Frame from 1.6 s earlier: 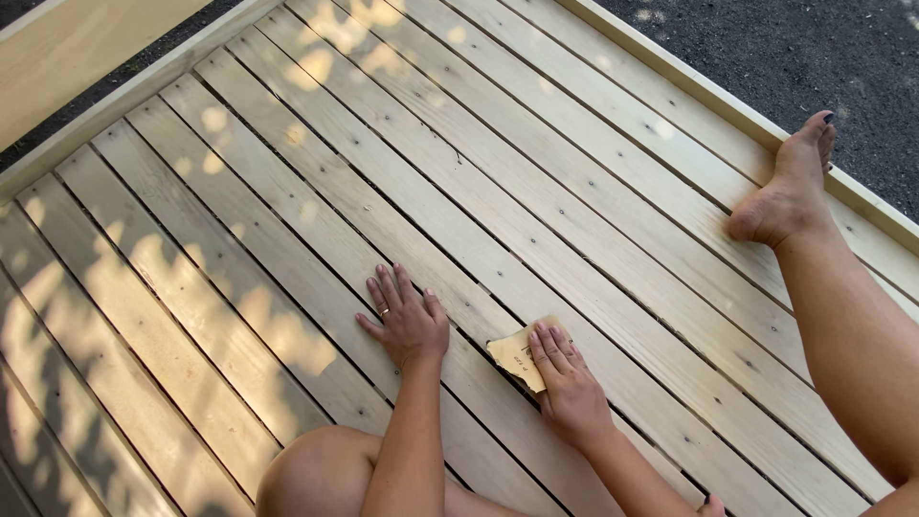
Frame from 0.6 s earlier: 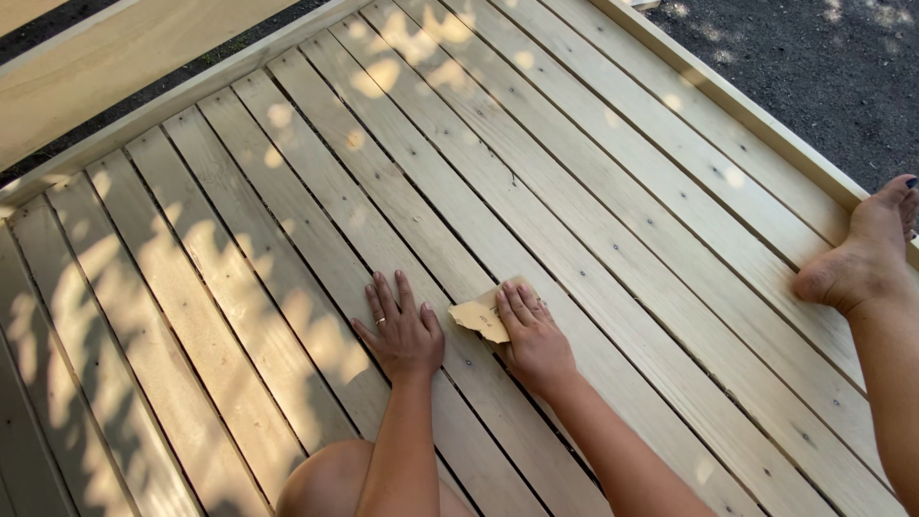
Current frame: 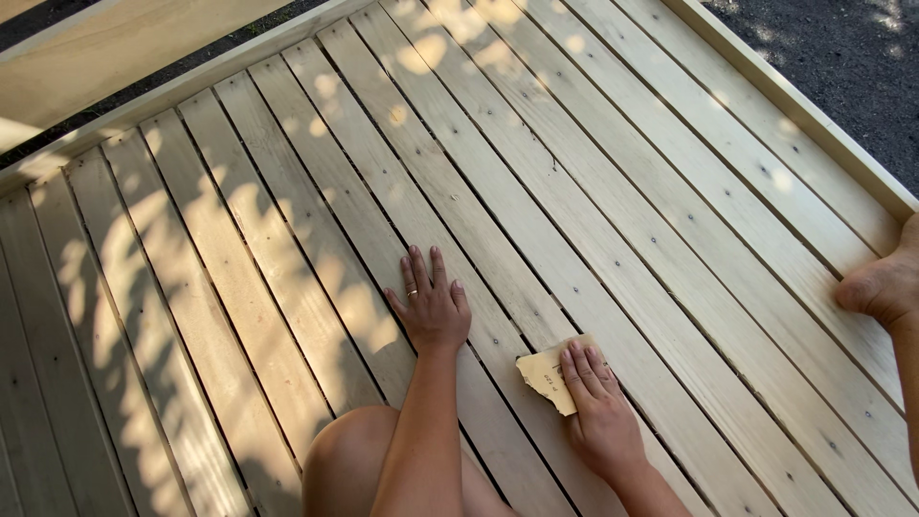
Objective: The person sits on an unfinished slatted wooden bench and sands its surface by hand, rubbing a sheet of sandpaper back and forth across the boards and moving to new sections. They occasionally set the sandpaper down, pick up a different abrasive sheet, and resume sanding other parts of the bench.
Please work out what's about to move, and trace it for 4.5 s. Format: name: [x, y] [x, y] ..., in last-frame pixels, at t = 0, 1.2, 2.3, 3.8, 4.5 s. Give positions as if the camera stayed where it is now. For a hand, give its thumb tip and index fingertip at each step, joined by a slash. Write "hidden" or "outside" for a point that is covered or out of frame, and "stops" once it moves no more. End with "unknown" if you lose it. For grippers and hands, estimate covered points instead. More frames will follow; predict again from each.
tan sandpaper sheet: [553, 373] [483, 323] [467, 287] [472, 258] [451, 221]
left hand: [455, 284]/[431, 250] [420, 287]/[387, 260] stops
right hand: [582, 395]/[565, 347] [495, 338]/[497, 296] [477, 307]/[459, 282] [496, 285]/[474, 245] [469, 249]/[456, 215]

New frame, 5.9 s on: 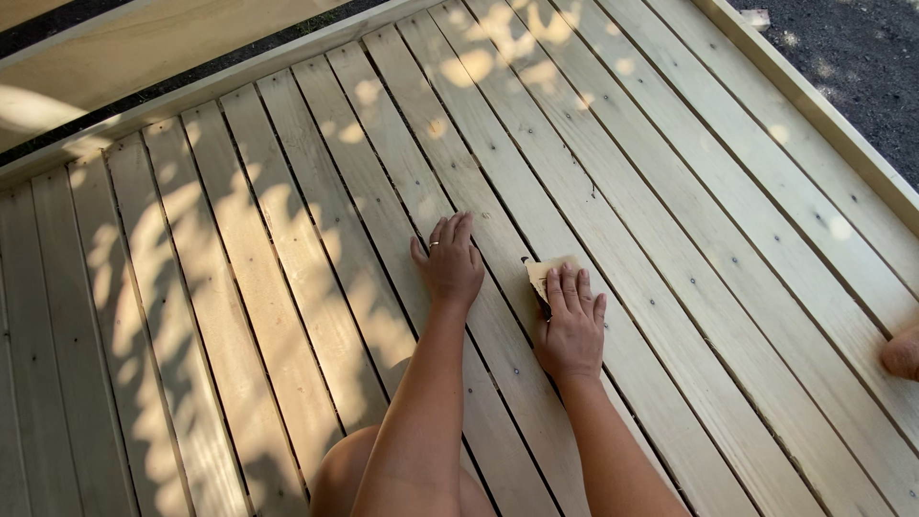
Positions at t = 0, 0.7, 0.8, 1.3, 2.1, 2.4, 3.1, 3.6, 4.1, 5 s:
tan sandpaper sheet: [550, 279] [540, 280] [538, 279] [540, 281] [536, 280] stops
left hand: [467, 247]/[465, 215] [472, 233]/[468, 215] [472, 229]/[469, 216] [475, 220]/[474, 214] [476, 201]/[472, 203] [475, 221]/[476, 211] [475, 225]/[469, 216] [472, 208]/[469, 210] [464, 218]/[470, 213] [465, 203]/[458, 196]

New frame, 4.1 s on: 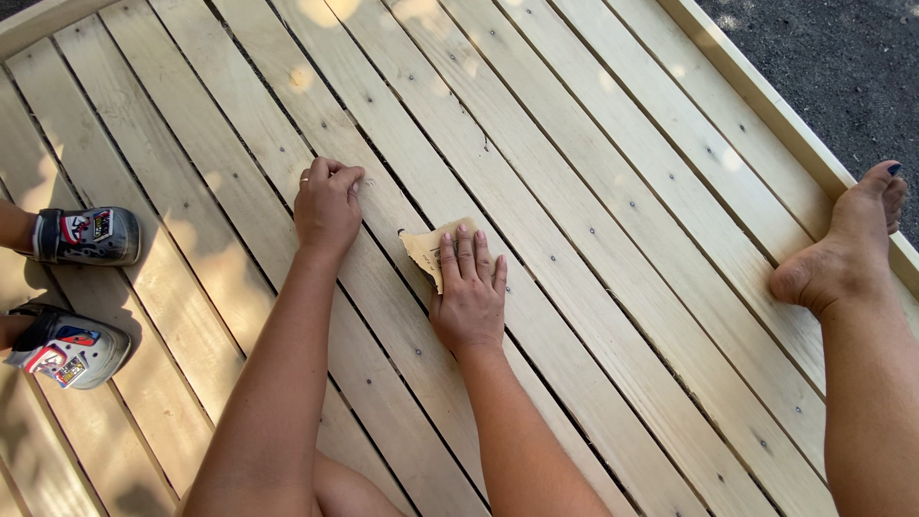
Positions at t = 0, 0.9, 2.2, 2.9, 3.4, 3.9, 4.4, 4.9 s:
left hand: [355, 182]/[361, 176] [357, 165]/[348, 158] [368, 209]/[369, 194] [359, 202]/[359, 184] [348, 176]/[334, 146] [419, 188]/[394, 141] [409, 229]/[392, 182] [411, 236]/[406, 193]

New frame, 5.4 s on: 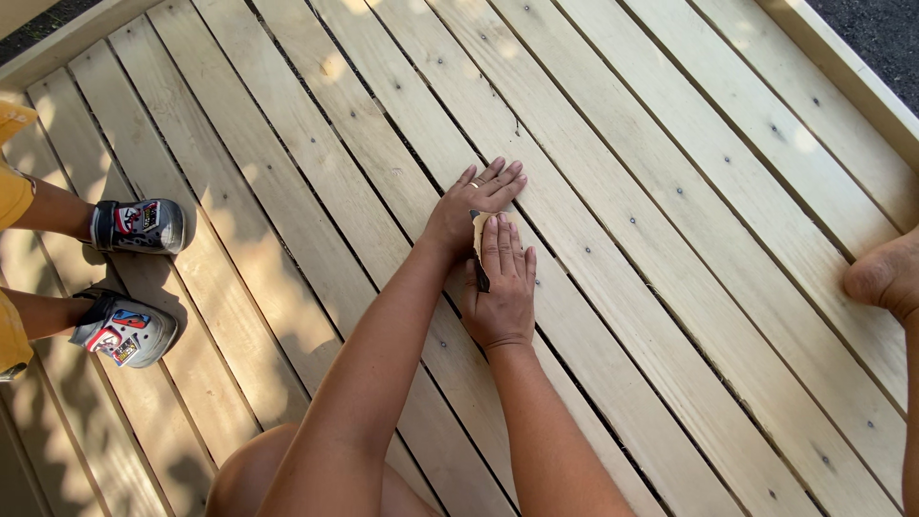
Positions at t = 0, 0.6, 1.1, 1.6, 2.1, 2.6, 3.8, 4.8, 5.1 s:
tan sandpaper sheet: [487, 238] [476, 239] [564, 393] [491, 215] [602, 443] [574, 335] [557, 361] [573, 276] [721, 471]
left hand: [512, 210]/[525, 174] [491, 208]/[496, 170] [433, 245]/[385, 213] [432, 252]/[385, 219] [486, 275]/[466, 228] [510, 311]/[500, 264] [500, 313]/[472, 268] [496, 313]/[466, 271] [539, 320]/[546, 276]
right hand: [473, 259]/[490, 217] [469, 272]/[485, 220] [573, 429]/[573, 367] [508, 252]/[501, 203] [624, 491]/[626, 424] [588, 386]/[592, 331] [574, 404]/[573, 347] [577, 321]/[585, 269] [697, 494]/[734, 459]

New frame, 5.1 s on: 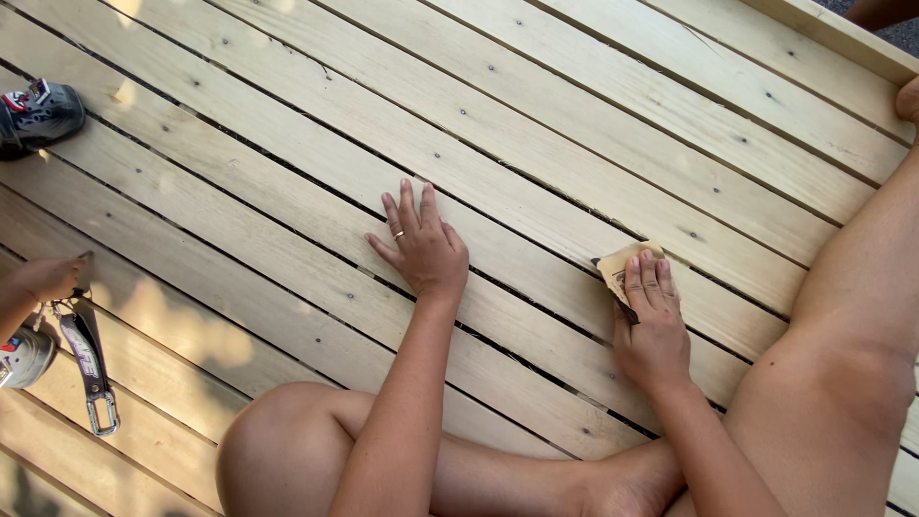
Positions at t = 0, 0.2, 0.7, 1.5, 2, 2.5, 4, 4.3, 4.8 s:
tan sandpaper sheet: [627, 273] [567, 209] [550, 178] stops
left hand: [439, 226]/[425, 185] [482, 187]/[468, 165] [489, 174]/[486, 170] [477, 184]/[472, 166] [488, 181]/[468, 161] [485, 172]/[487, 183] [492, 178]/[485, 170] [496, 185]/[486, 190] [436, 164]/[431, 175]
right hand: [619, 301]/[632, 257] [563, 239]/[573, 194] [543, 209]/[561, 165] [542, 211]/[561, 163] [540, 210]/[558, 164] [540, 209]/[557, 164] [544, 212]/[561, 165] [544, 210]/[559, 164] [536, 209]/[553, 166]

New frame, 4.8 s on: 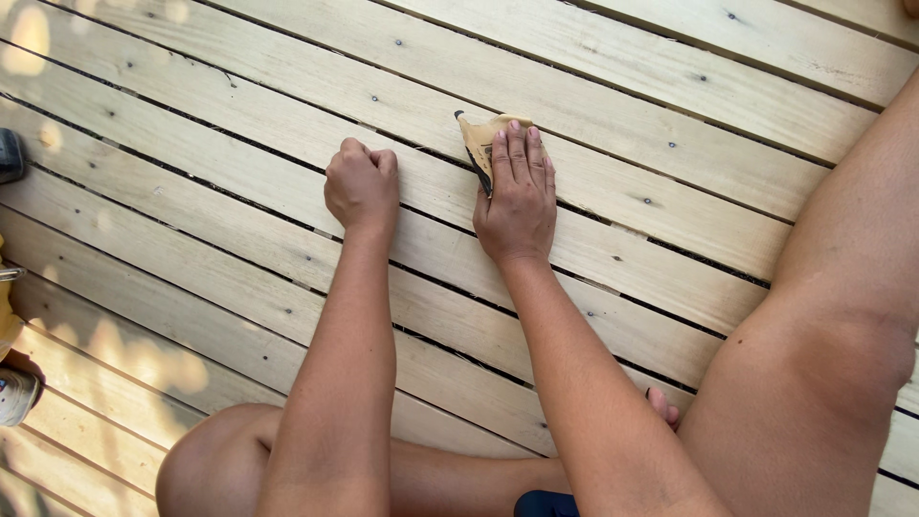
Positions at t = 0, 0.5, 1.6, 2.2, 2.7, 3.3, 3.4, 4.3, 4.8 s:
tan sandpaper sheet: [491, 144] [489, 145] [488, 143] [484, 143] [493, 142] [365, 118] [353, 110] [510, 184] [496, 246]
left hand: [377, 144]/[373, 157] [428, 154]/[429, 152] [430, 151]/[418, 152] [411, 155]/[409, 160] [402, 152]/[402, 131] [340, 200]/[297, 164] [341, 200]/[298, 162] stops
right hand: [490, 178]/[500, 127] [490, 181]/[499, 129] [491, 182]/[500, 131] [489, 181]/[498, 132] [495, 179]/[503, 128] [390, 147]/[367, 100] [382, 135]/[356, 91] [543, 225]/[502, 168] [543, 279]/[488, 223]

